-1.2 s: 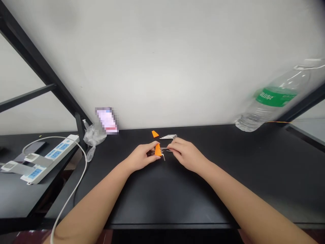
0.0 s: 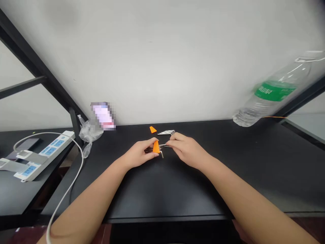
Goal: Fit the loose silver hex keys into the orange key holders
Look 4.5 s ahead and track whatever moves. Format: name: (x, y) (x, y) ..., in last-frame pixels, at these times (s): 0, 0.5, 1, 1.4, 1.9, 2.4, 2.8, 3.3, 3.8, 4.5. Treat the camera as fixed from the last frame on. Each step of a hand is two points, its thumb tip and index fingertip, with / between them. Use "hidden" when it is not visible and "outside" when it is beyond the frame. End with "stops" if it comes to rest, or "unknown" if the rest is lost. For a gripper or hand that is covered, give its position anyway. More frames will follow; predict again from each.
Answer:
orange hex key holder: (156, 147) (157, 148) (158, 146) (159, 150) (158, 152) (157, 152) (158, 151) (158, 152) (159, 155) (156, 148)
left hand: (159, 155)/(161, 144) (160, 156)/(163, 144) (160, 153)/(162, 142) (162, 158)/(163, 151) (160, 161)/(162, 148) (160, 160)/(162, 148) (160, 159)/(162, 147) (161, 160)/(163, 146) (161, 162)/(164, 149) (160, 156)/(161, 142)
right hand: (173, 145)/(166, 149) (171, 148)/(164, 150) (163, 156)/(163, 151) (162, 159)/(164, 154) (174, 147)/(174, 148) (176, 155)/(176, 155) (174, 156)/(174, 158) (175, 158)/(172, 157) (170, 151)/(171, 151) (174, 144)/(171, 144)

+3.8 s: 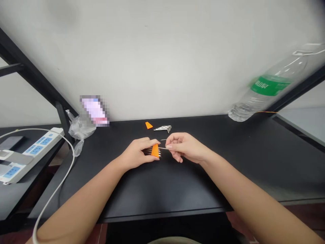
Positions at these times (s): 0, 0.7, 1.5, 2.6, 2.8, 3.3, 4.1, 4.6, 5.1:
orange hex key holder: (155, 151) (152, 145) (154, 145) (156, 148) (157, 149) (156, 147) (157, 149) (159, 153) (136, 138)
tiny silver hex key: hidden hidden hidden hidden hidden (169, 143) (163, 145) (162, 145) hidden
left hand: (158, 159)/(161, 145) (157, 152)/(158, 138) (157, 153)/(158, 138) (160, 156)/(161, 143) (161, 157)/(163, 143) (158, 155)/(161, 139) (159, 157)/(162, 143) (162, 160)/(165, 148) (141, 143)/(140, 135)
right hand: (167, 148)/(168, 147) (171, 140)/(168, 140) (176, 145)/(176, 146) (163, 144)/(162, 145) (161, 146)/(161, 148) (172, 144)/(172, 142) (169, 152)/(169, 152) (161, 145)/(166, 145) (167, 139)/(166, 130)

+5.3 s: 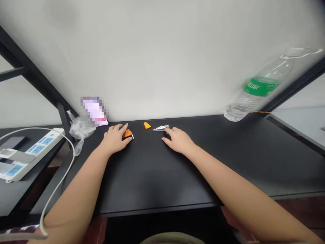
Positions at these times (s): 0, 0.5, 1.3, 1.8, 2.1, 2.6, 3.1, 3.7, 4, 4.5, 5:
orange hex key holder: (147, 125) (150, 131) (152, 147) (150, 145) (150, 145) (155, 143) (156, 141) (149, 137) (150, 137) stops
large silver hex key: hidden (167, 140) (161, 138) (160, 144) (161, 144) (162, 145) (160, 146) hidden hidden hidden hidden
long silver hex key: hidden hidden hidden hidden hidden hidden hidden hidden (163, 129) (169, 146) (161, 138)
left hand: (131, 137)/(129, 125) (151, 131)/(150, 127) (159, 153)/(149, 144) (153, 150)/(152, 145) (152, 150)/(153, 142) (156, 149)/(159, 141) (159, 148)/(160, 138) (151, 142)/(154, 132) (151, 142)/(155, 132) (152, 144)/(155, 135) (154, 143)/(156, 134)
right hand: (164, 138)/(165, 132) (176, 142)/(175, 141) (169, 139)/(166, 141) (168, 144)/(167, 146) (168, 143)/(167, 146) (166, 146)/(164, 148) (160, 146)/(160, 144) (168, 136)/(166, 132) (168, 136)/(167, 131) (178, 147)/(177, 147) (169, 138)/(165, 141)

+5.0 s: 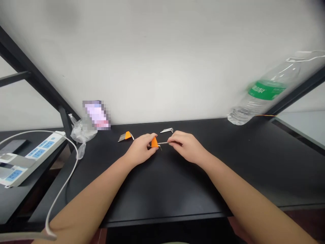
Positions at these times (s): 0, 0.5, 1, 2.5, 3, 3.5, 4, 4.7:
silver hex key: hidden hidden hidden hidden hidden hidden (171, 146) (163, 142)
left hand: (156, 148)/(159, 139) (158, 151)/(161, 141) (159, 152)/(163, 145) (158, 149)/(161, 138) (160, 151)/(163, 141) (156, 147)/(162, 144) (157, 147)/(158, 136) (158, 148)/(159, 140)
right hand: (172, 143)/(168, 146) (172, 144)/(167, 147) (167, 153)/(160, 151) (170, 144)/(166, 146) (171, 142)/(165, 136) (170, 138)/(170, 129) (178, 148)/(177, 148) (170, 142)/(168, 145)

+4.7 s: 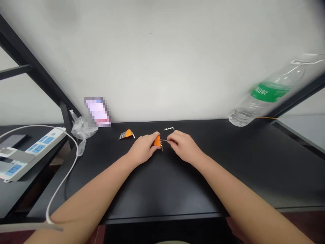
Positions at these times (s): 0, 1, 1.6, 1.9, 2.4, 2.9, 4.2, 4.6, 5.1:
thin silver hex key: hidden hidden hidden hidden hidden hidden hidden (168, 128) (170, 138)
left hand: (159, 147)/(160, 139) (163, 152)/(164, 142) (163, 152)/(165, 143) (162, 151)/(164, 142) (158, 146)/(159, 136) stops
right hand: (171, 141)/(169, 144) (169, 137)/(169, 130) (168, 137)/(172, 128) (169, 136)/(172, 129) (173, 143)/(172, 143) (172, 138)/(169, 141) (168, 144)/(163, 143) (172, 134)/(171, 126) (177, 139)/(177, 143)

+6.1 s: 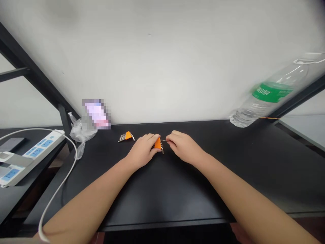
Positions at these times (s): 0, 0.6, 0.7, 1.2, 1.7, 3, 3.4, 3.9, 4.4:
orange hex key holder: (158, 144) (158, 144) (158, 144) (161, 146) (161, 145) (161, 148) (163, 153) (164, 145) (178, 132)
left hand: (161, 150)/(162, 139) (160, 151)/(162, 140) (160, 151)/(162, 141) (162, 151)/(164, 144) (164, 151)/(165, 138) (163, 155)/(164, 143) (165, 159)/(166, 151) (160, 151)/(167, 137) (128, 138)/(129, 132)
right hand: (170, 141)/(168, 145) (172, 142)/(169, 145) (172, 142)/(168, 145) (168, 143)/(163, 145) (165, 142)/(168, 144) (173, 145)/(172, 149) (165, 147)/(165, 146) (167, 144)/(163, 140) (181, 135)/(176, 135)

